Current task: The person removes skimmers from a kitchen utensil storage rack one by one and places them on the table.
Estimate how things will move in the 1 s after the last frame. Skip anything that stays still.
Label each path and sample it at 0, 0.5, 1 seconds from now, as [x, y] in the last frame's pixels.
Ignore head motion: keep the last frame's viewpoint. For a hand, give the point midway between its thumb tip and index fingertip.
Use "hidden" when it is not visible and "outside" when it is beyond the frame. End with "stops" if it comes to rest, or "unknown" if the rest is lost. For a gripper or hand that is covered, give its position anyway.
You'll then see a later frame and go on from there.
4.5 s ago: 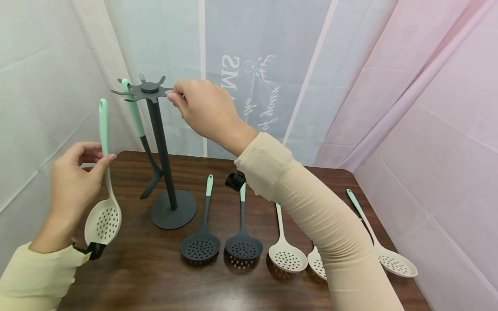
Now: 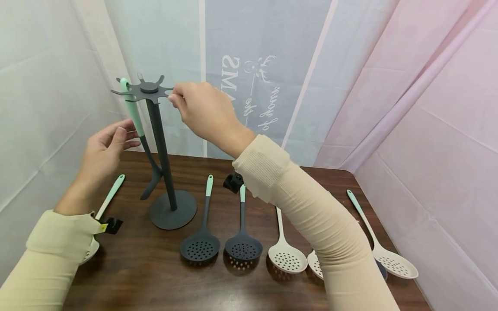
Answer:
left hand: [132, 124] [140, 126] [142, 127]

